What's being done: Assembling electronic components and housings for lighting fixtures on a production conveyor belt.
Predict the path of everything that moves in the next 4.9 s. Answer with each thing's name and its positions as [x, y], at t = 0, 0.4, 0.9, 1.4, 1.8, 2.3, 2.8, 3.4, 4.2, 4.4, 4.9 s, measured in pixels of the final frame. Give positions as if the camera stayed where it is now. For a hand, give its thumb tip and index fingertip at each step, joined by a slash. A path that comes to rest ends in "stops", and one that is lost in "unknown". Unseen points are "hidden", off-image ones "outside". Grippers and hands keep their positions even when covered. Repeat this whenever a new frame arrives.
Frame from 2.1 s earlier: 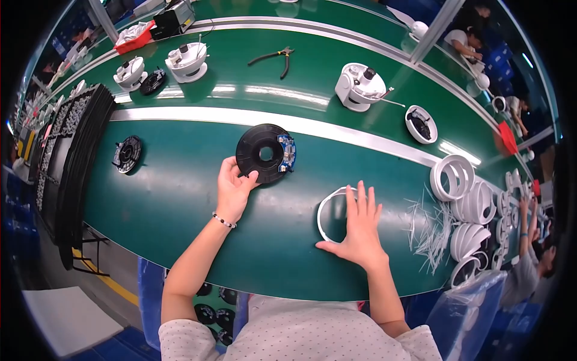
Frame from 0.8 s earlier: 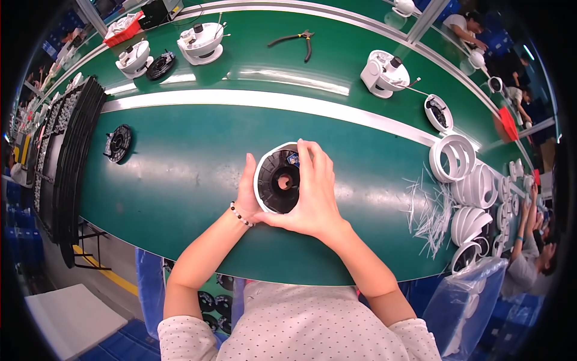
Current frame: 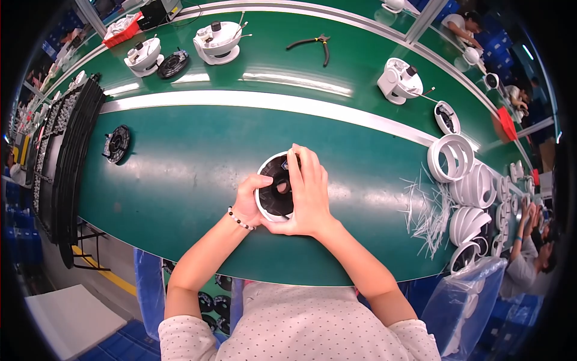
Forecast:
black disc with circuit board: [281, 186] [267, 186] [270, 193] [328, 74] [336, 71] stops
white plastic ring: [281, 187] [271, 184] [275, 197] [328, 75] [335, 71] stops
black and yellow cutting pliers: [316, 45] [316, 45] [316, 45] [316, 45] [312, 35] [262, 46] [211, 99] [228, 58] [247, 39] outside [185, 24]
left hand: [267, 175]/[285, 176] [245, 155]/[276, 160] [260, 172]/[279, 162] [309, 64]/[312, 71] [308, 32]/[298, 30] [256, 62]/[249, 53] [203, 128]/[206, 98] [255, 27]/[260, 19] [241, 20]/[239, 20] [246, 71]/[252, 68] [173, 85]/[174, 80]
right hand: [267, 217]/[292, 150] [281, 213]/[273, 192] [287, 206]/[278, 198] [301, 176]/[324, 151] [285, 181]/[305, 158] [269, 165]/[302, 134] [234, 114]/[231, 114] [245, 76]/[253, 52] [259, 55]/[272, 43] [265, 17]/outside [199, 39]/[207, 18]

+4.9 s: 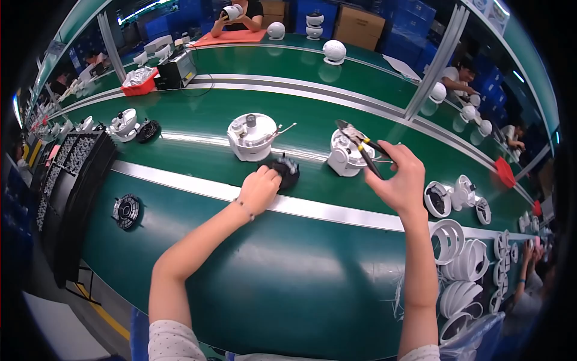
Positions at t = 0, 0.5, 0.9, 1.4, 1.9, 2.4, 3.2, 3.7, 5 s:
black and yellow cutting pliers: [362, 145] [276, 138] [270, 137] [268, 138] [266, 134] [265, 137] [264, 113] [230, 126] [216, 145]
black disc with circuit board: [283, 172] [164, 204] stops
white housing with wires: [124, 125] [124, 125] [124, 125] [124, 125] [124, 125] [124, 125] [124, 125] [124, 125] [152, 125]
left hand: [273, 189]/[274, 184] [242, 163]/[237, 158] [284, 131]/[275, 121] [284, 130]/[279, 118] [278, 126]/[273, 119] [281, 127]/[277, 120] [185, 134]/[188, 122] [152, 150]/[149, 146] [154, 126]/[153, 130]
right hand: [371, 168]/[380, 146] [298, 153]/[303, 144] [295, 156]/[306, 144] [297, 155]/[304, 146] [297, 153]/[307, 146] [295, 156]/[308, 150] [311, 137]/[322, 111] [276, 145]/[284, 123] [275, 179]/[281, 149]

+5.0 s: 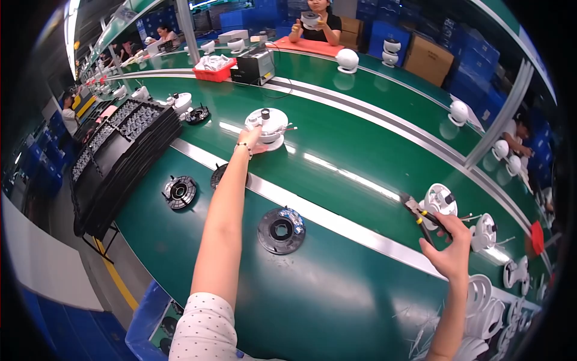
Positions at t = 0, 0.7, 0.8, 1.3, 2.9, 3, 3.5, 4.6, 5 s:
black and yellow cutting pliers: [425, 218] [384, 229] [393, 234] [400, 252] [409, 256] [409, 256] [426, 274] [445, 299] [438, 316]
white housing with wires: [267, 128] [359, 183] [381, 191] [389, 218] [400, 210] [404, 213] [398, 192] [443, 203] [443, 203]
left hand: [261, 126]/[256, 130] [330, 183]/[305, 149] [346, 190]/[320, 154] [344, 211]/[306, 184] [355, 216]/[315, 190] [358, 218]/[324, 194] [370, 201]/[340, 173] outside [396, 324]/[396, 319]
right hand: [425, 241]/[434, 214] [387, 259]/[405, 227] [393, 264]/[412, 236] [395, 279]/[420, 260] [399, 287]/[430, 266] [400, 285]/[430, 265] [412, 300]/[437, 284] [428, 311]/[450, 302] [421, 322]/[448, 310]

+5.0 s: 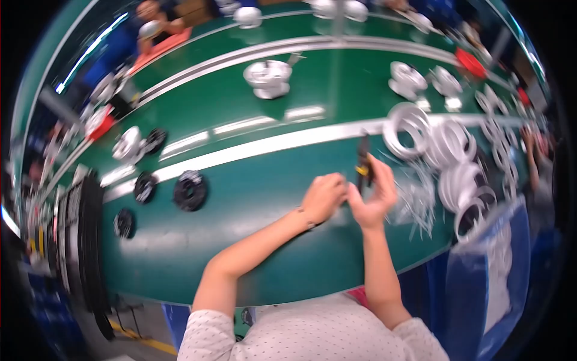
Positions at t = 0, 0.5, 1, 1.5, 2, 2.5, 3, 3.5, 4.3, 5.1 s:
black and yellow cutting pliers: [363, 169] [279, 252] stops
black disc with circuit board: [190, 190] [186, 191] [200, 205] [210, 201] [206, 199] [226, 173] [221, 192] [217, 203] [227, 205] [302, 98]
white plastic ring: [407, 129] [407, 129] [405, 130] [288, 149] [258, 186] [236, 173] [220, 193] [218, 201] [228, 203] [303, 99]
left hand: [344, 202]/[340, 198] [180, 181]/[164, 169] [187, 201]/[185, 195] [198, 199]/[203, 191] [191, 201]/[198, 195] [202, 190]/[211, 181] [200, 191]/[220, 171] [195, 192]/[226, 175] [222, 203]/[238, 185] [283, 91]/[278, 89]
right hand: [349, 184]/[368, 156] [298, 265]/[291, 237] [420, 106]/[419, 105] [287, 178]/[284, 175] [267, 213]/[237, 166] [217, 192]/[236, 139] [217, 220]/[226, 165] [226, 233]/[225, 168] [236, 229]/[238, 171] [414, 120]/[418, 109]

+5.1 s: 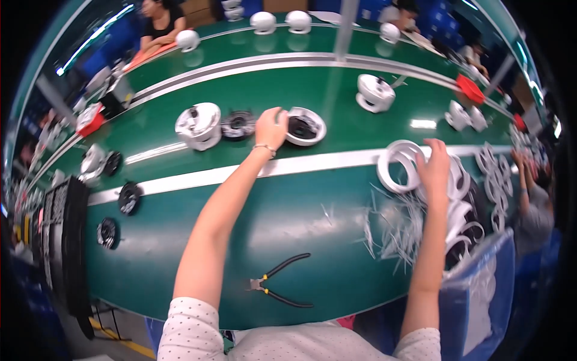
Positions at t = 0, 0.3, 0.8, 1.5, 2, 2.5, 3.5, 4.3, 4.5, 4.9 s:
black and yellow cutting pliers: [271, 283] [271, 283] [271, 283] [271, 283] [271, 283] [271, 283] [271, 283] [271, 283] [201, 270] [233, 196]
black disc with circuit board: [238, 125] [250, 127] [275, 133] [207, 197] [219, 205] [207, 223] [181, 230] [180, 166] [193, 146] [201, 144]
white plastic ring: [402, 166] [401, 171] [307, 185] [266, 218] [220, 201] [197, 220] [174, 229] [176, 167] [190, 148] [213, 140]
left hand: [282, 115]/[277, 111] [247, 124]/[239, 114] [253, 144]/[250, 138] [187, 213]/[182, 208] [212, 224]/[193, 206] [169, 216]/[190, 205] [139, 218]/[170, 206] [160, 163]/[170, 157] [174, 143]/[179, 142] [170, 124]/[165, 117]
right hand: [416, 158]/[422, 146] [411, 148]/[408, 141] [306, 208]/[291, 207] [271, 248]/[255, 189] [205, 224]/[229, 175] [190, 252]/[193, 185] [167, 256]/[159, 201] [200, 290]/[193, 246] [221, 294]/[206, 255] [244, 210]/[229, 185]

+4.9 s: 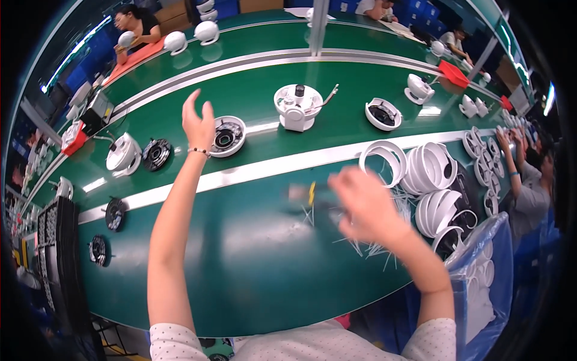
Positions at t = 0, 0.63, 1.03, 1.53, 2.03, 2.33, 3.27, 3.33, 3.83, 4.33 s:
black and yellow cutting pliers: [316, 196] [340, 113] [343, 113] [351, 111] [389, 100] [332, 85] [186, 103] [186, 103] [193, 91] [285, 241]
black disc with circuit board: [156, 154] [156, 154] [156, 154] [156, 154] [156, 154] [156, 154] [156, 154] [156, 154] [156, 154] [225, 131]
left hand: [210, 105]/[202, 95] [312, 95]/[315, 93] [321, 98]/[323, 96] [333, 95]/[333, 93] [358, 121]/[359, 117] [252, 131]/[252, 113] [144, 122]/[146, 123] [145, 121]/[146, 122] [138, 121]/[139, 121] [232, 116]/[223, 100]
right hand: [350, 210]/[337, 183] [358, 120]/[361, 105] [361, 120]/[365, 107] [373, 119]/[377, 109] [392, 105]/[399, 94] [340, 93]/[343, 70] [180, 107]/[167, 92] [179, 108]/[166, 93] [185, 98]/[185, 83] [279, 257]/[266, 223]

